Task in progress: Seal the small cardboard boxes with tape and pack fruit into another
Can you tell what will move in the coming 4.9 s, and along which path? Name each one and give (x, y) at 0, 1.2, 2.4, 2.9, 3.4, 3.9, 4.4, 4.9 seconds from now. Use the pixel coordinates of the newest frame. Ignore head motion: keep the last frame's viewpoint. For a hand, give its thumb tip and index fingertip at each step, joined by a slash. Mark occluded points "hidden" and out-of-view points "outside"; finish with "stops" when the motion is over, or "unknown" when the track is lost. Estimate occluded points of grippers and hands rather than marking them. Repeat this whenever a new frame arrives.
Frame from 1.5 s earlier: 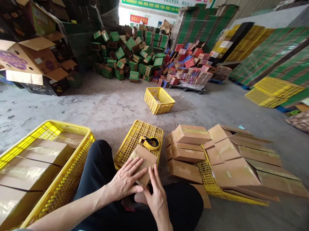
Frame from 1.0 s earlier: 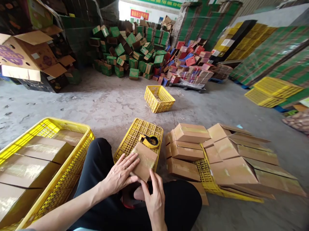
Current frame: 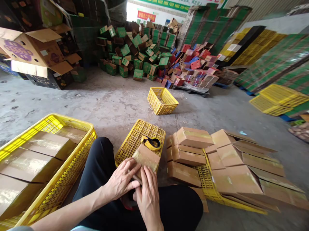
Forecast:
small taped cardboard box: (144, 164) (143, 162) (145, 164) (141, 164) (131, 157) (141, 164) stops
left hand: (139, 186)/(141, 165) (138, 185)/(140, 165) (149, 186)/(149, 165) (145, 189)/(148, 166) (124, 159)/(125, 146) (128, 162)/(125, 151) (135, 163)/(132, 151) (133, 167)/(138, 158)
right hand: (138, 182)/(141, 168) (144, 159)/(138, 150) (154, 174)/(157, 164) (151, 175)/(152, 166) unknown

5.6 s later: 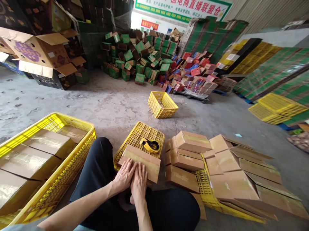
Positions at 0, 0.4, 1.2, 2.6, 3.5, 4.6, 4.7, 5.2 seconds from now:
small taped cardboard box: (140, 164) (141, 163) (141, 164) (141, 165) (143, 163) (143, 173) (144, 174) (147, 170)
left hand: (131, 175)/(136, 163) (127, 164)/(133, 156) (131, 158)/(131, 148) (131, 155)/(124, 147) (126, 152)/(135, 155) (137, 173)/(138, 158) (136, 172)/(137, 158) (133, 163)/(133, 152)
right hand: (135, 174)/(135, 164) (142, 167)/(145, 160) (153, 168)/(159, 164) (163, 172)/(152, 169) (138, 169)/(141, 159) (146, 168)/(154, 156) (149, 176)/(159, 167) (141, 171)/(153, 160)

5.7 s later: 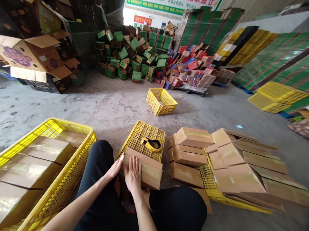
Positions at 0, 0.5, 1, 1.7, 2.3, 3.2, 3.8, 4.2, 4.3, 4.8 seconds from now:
small taped cardboard box: (142, 169) (142, 168) (142, 170) (143, 169) (140, 168) (145, 156) stops
right hand: (125, 166)/(130, 157) (149, 173)/(156, 167) (156, 177)/(159, 171) (156, 176)/(159, 168) (154, 173)/(161, 167) (152, 162)/(157, 157) (145, 165)/(144, 155) (146, 169)/(150, 161) (151, 170)/(158, 164) (158, 166)/(163, 158)

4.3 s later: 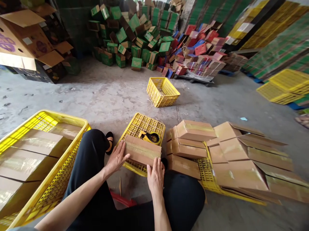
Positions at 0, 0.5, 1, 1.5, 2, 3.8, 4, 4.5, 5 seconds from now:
left hand: (129, 155)/(125, 142) (127, 153)/(123, 141) (131, 156)/(127, 143) (132, 155)/(129, 142) (136, 158)/(137, 149) (117, 139)/(122, 137) (117, 140)/(123, 138) (126, 146)/(126, 140) (126, 146)/(126, 140)
right hand: (149, 164)/(156, 158) (156, 160)/(161, 152) (154, 158)/(161, 153) (144, 164)/(151, 156) (136, 163)/(137, 152) (123, 150)/(124, 140) (120, 154)/(119, 143) (150, 163)/(156, 157) (157, 157)/(161, 152)

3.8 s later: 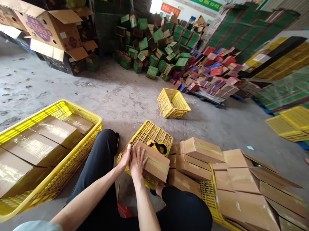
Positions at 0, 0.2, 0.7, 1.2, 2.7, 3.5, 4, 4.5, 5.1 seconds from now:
left hand: (129, 144)/(132, 142) (129, 145)/(133, 144) (136, 152)/(136, 146) (137, 154)/(136, 146) (139, 158)/(139, 150) (136, 152)/(137, 147) (138, 156)/(139, 149) (143, 167)/(144, 158) (136, 156)/(135, 147)
right hand: (132, 155)/(134, 146) (129, 159)/(129, 148) (156, 175)/(163, 170) (163, 170)/(167, 166) (145, 168)/(152, 163) (143, 159)/(145, 151) (161, 169)/(168, 166) (149, 171)/(156, 165) unknown

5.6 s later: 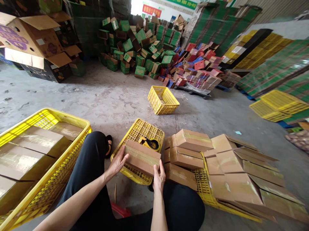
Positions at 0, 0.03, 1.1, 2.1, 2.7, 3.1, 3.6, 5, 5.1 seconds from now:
right hand: (157, 165)/(160, 160) (157, 165)/(160, 160) (133, 161)/(136, 153) (152, 164)/(159, 160) (154, 169)/(160, 167) (154, 171)/(159, 168) (159, 169)/(163, 166) (159, 171)/(157, 169) (159, 168)/(157, 168)

